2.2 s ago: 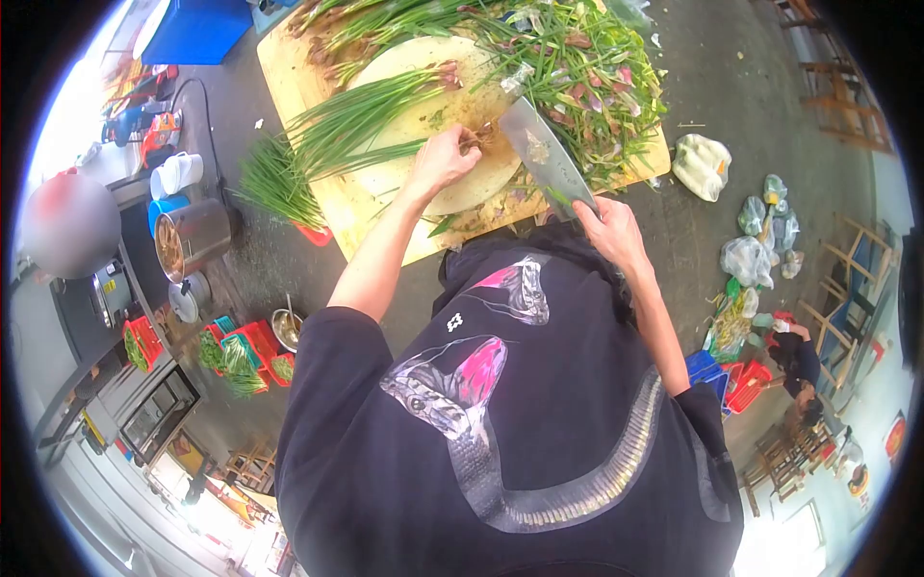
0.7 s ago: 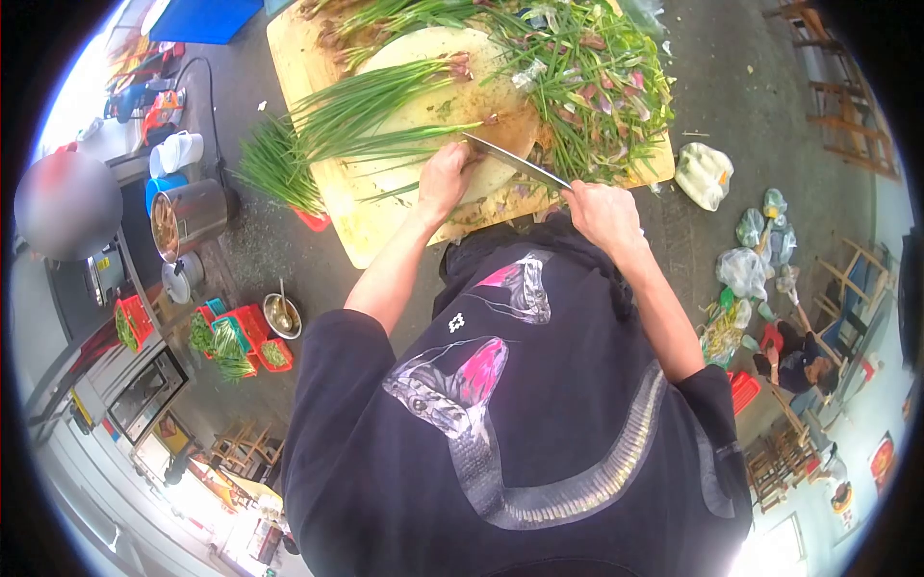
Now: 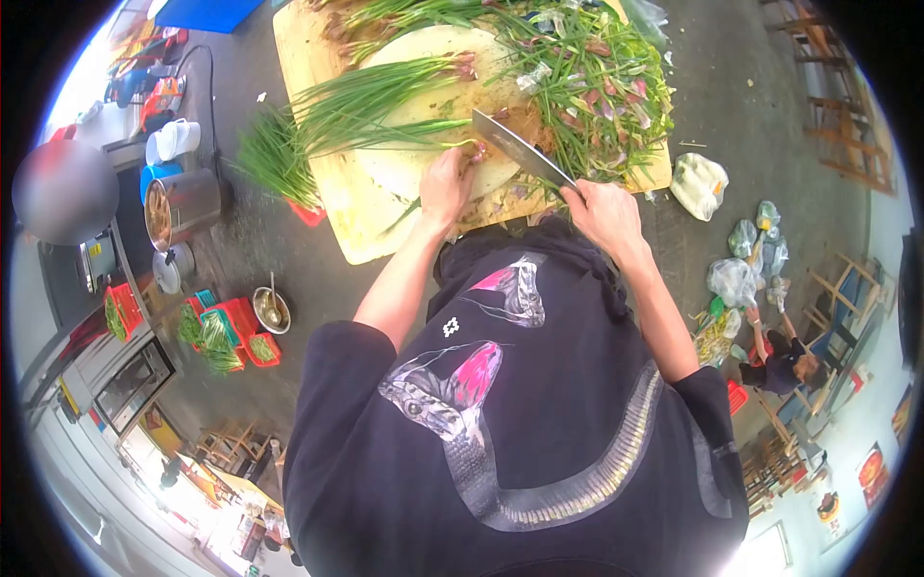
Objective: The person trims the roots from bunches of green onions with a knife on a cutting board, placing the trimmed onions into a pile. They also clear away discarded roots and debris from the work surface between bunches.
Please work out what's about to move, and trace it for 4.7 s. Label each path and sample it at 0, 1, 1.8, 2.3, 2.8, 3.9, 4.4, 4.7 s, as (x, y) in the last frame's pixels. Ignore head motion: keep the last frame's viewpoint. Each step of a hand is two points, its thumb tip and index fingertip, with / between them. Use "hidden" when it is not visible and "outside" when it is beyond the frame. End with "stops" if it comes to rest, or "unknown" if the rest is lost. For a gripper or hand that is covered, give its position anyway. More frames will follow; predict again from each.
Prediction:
steel cleaver: (523, 150) (509, 180) (510, 176) (504, 172) (534, 175) (545, 172) (541, 171) (534, 166)
single green onion: (411, 144) (414, 147) (414, 147) (414, 147) (414, 147) (411, 155) (417, 189) (414, 192)
left hand: (476, 165)/(466, 157) (476, 174)/(469, 166) (476, 173)/(469, 170) (475, 173)/(470, 168) (447, 171)/(446, 161) (480, 145)/(481, 134) (490, 152)/(487, 146) (487, 157)/(480, 153)
right hand: (568, 192)/(581, 201) (565, 210)/(573, 212) (561, 210)/(572, 212) (550, 204)/(562, 207) (574, 216)/(586, 223) (577, 220)/(584, 227) (574, 219)/(583, 227) (568, 215)/(577, 224)

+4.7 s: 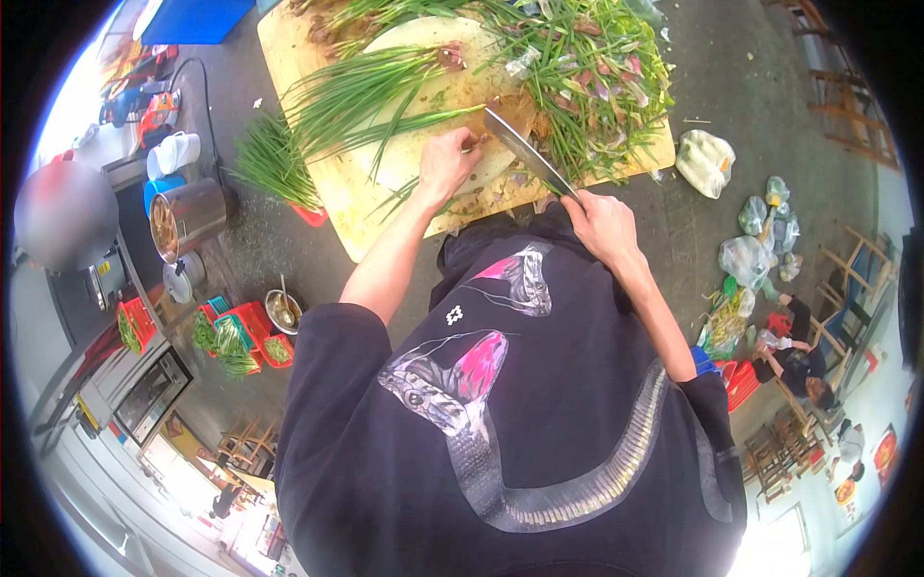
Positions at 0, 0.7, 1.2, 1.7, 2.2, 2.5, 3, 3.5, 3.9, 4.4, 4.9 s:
steel cleaver: (530, 153) (519, 153) (515, 152) (573, 142) (551, 153) (571, 142) (560, 147) (539, 142) (525, 143) (527, 143) (517, 134)
single green onion: (410, 188) (408, 182) (407, 184) (376, 80) (374, 76) hidden hidden hidden hidden hidden hidden
single green onion: (419, 121) (419, 121) (419, 121) (419, 121) (419, 121) (419, 121) (411, 138) (402, 164) (401, 162) (400, 158) (392, 160)
left hand: (481, 147)/(475, 143) (480, 153)/(474, 144) (479, 152)/(476, 142) (435, 78)/(436, 66) (402, 87)/(408, 70) (449, 90)/(448, 73) (495, 125)/(495, 112) (490, 139)/(486, 130) stops
right hand: (568, 200)/(579, 209) (561, 199)/(574, 203) (555, 195)/(567, 200) (593, 191)/(602, 202) (579, 203)/(587, 213) (591, 195)/(599, 207) (586, 201)/(594, 212) (572, 192)/(582, 200) (564, 189)/(575, 193) (564, 191)/(577, 196) (548, 181)/(563, 186)

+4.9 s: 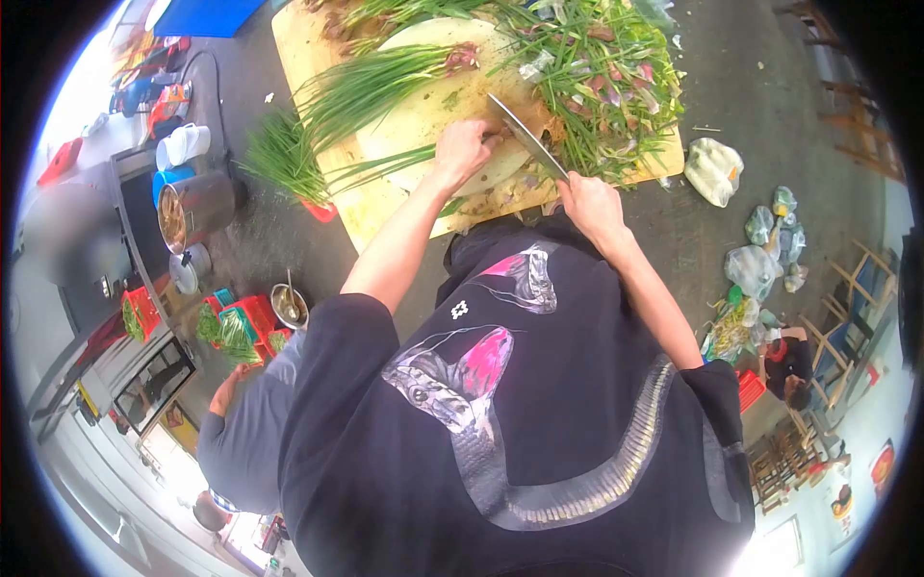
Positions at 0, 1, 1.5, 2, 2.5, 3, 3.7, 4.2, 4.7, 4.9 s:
steel cleaver: (528, 137) (561, 138) (562, 138) (561, 139) (540, 126) (545, 145) (553, 141) (542, 140) stops
single green onion: (404, 159) (399, 114) (404, 104) stops
bunch of green onions: hidden hidden (416, 14) (416, 14) (416, 14) (416, 14) outside (415, 106) (435, 110) (440, 106)
left hand: (500, 141)/(496, 131) (490, 108)/(486, 102) (419, 96)/(416, 55) (415, 99)/(388, 45) (421, 115)/(384, 56) (359, 33)/(340, 18) (325, 36)/(315, 20) (430, 180)/(413, 174) (441, 176)/(452, 173) (462, 176)/(471, 163)
right hand: (558, 184)/(573, 190) (581, 191)/(592, 201) (580, 193)/(590, 204) (573, 191)/(584, 202) (568, 176)/(580, 187) (576, 184)/(586, 190) (578, 186)/(590, 194) (567, 193)/(580, 201) (571, 188)/(581, 185) (577, 184)/(588, 184)

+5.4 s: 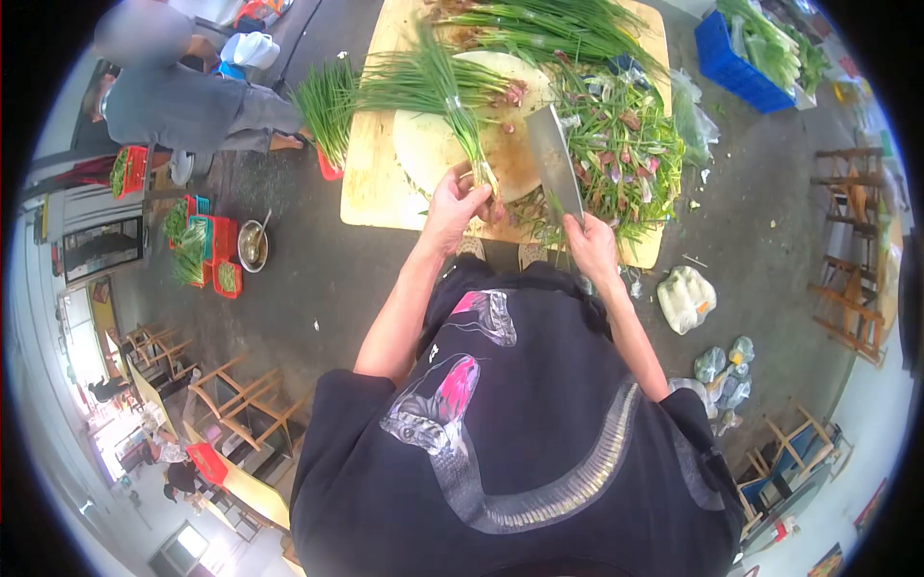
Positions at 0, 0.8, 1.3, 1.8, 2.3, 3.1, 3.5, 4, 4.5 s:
steel cleaver: (554, 162) (515, 90) (496, 79) (485, 68) (527, 62) (553, 35) (553, 29) (529, 31) (512, 34)
bunch of green onions: (455, 108) (428, 80) (418, 83) (421, 86) (421, 86) (482, 85) (476, 93) (463, 99) (457, 99)
left hand: (489, 187)/(482, 164) (486, 182)/(460, 145) (485, 181)/(457, 149) (487, 180)/(460, 149) (474, 189)/(454, 135) (477, 148)/(491, 138) (464, 126)/(490, 119) (450, 112)/(487, 111) (443, 106)/(481, 95)
right hand: (568, 215)/(571, 229) (511, 174)/(505, 197) (498, 173)/(494, 176) (490, 156)/(490, 163) (523, 139)/(516, 161) (538, 116)/(537, 136) (535, 111)/(529, 122) (515, 112)/(507, 123) (499, 119)/(499, 130)

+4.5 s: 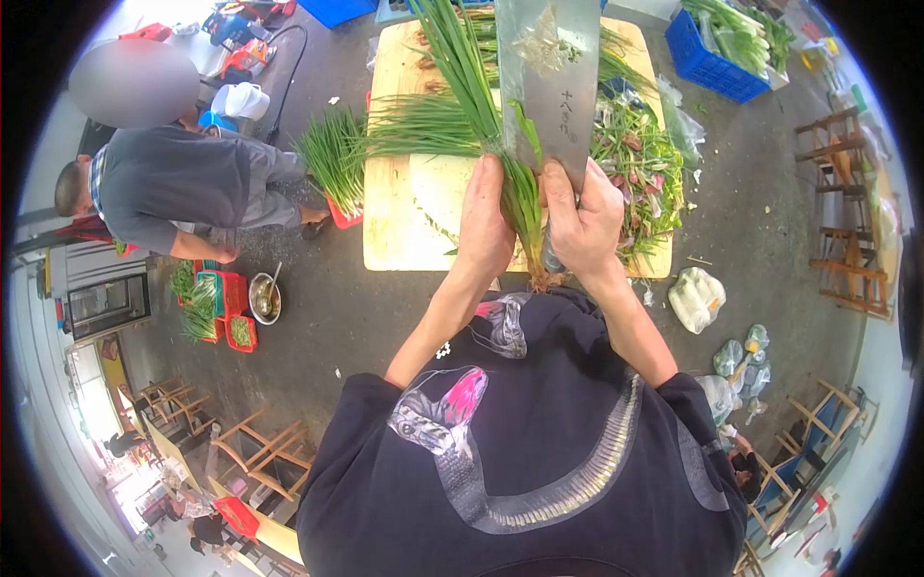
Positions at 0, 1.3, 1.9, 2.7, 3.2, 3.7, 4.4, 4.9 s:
steel cleaver: (549, 84) (531, 89) (607, 95) (720, 223) (699, 208) (695, 204) (669, 208) (593, 217)
bunch of green onions: (491, 144) (498, 154) (485, 148) (558, 131) (538, 141) (497, 162) (444, 169) (439, 171)
left hand: (485, 153)/(516, 140) (509, 172)/(525, 157) (494, 157)/(508, 156) (559, 125)/(570, 128) (556, 126)/(558, 131) (508, 145)/(521, 150) (453, 188)/(453, 190) (500, 193)/(509, 177)
right hand: (546, 165)/(544, 175) (540, 168)/(541, 172) (600, 165)/(596, 177) (695, 274)/(684, 289) (682, 262)/(675, 279) (684, 257)/(677, 274) (656, 268)/(651, 284) (602, 276)/(605, 273)

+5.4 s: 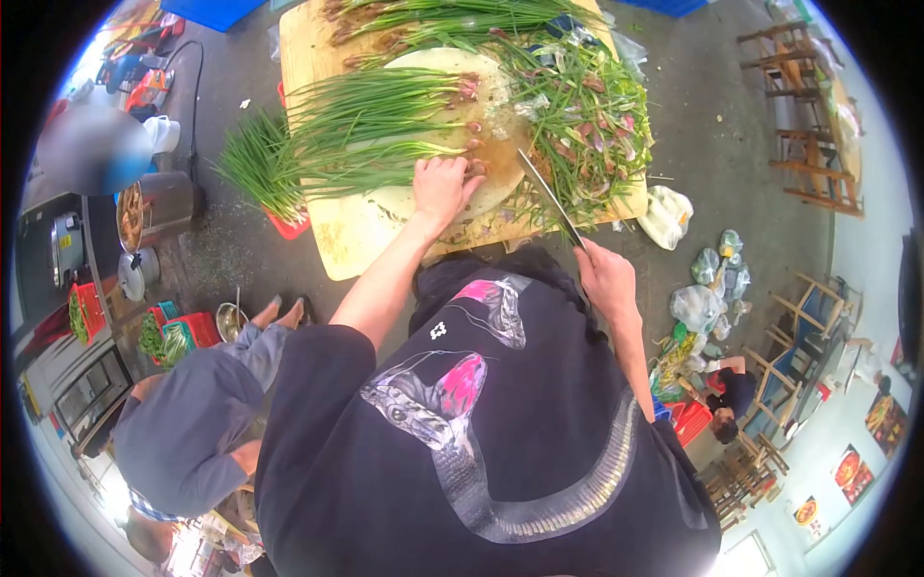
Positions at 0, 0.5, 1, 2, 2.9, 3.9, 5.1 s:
steel cleaver: (549, 196) (554, 187) (554, 180) (519, 184) (487, 201) (485, 201) (495, 206)
single green onion: (393, 179) (397, 200) (404, 198) (390, 210) (397, 224) stops
left hand: (479, 180)/(466, 170) (486, 176)/(472, 169) (488, 175)/(473, 179) (463, 201)/(458, 192) stops
right hand: (578, 252)/(579, 242) (590, 239)/(590, 228) (594, 233)/(594, 225) (565, 219)/(564, 211) (539, 236)/(540, 228) (539, 234)/(542, 233) (547, 240)/(549, 237)

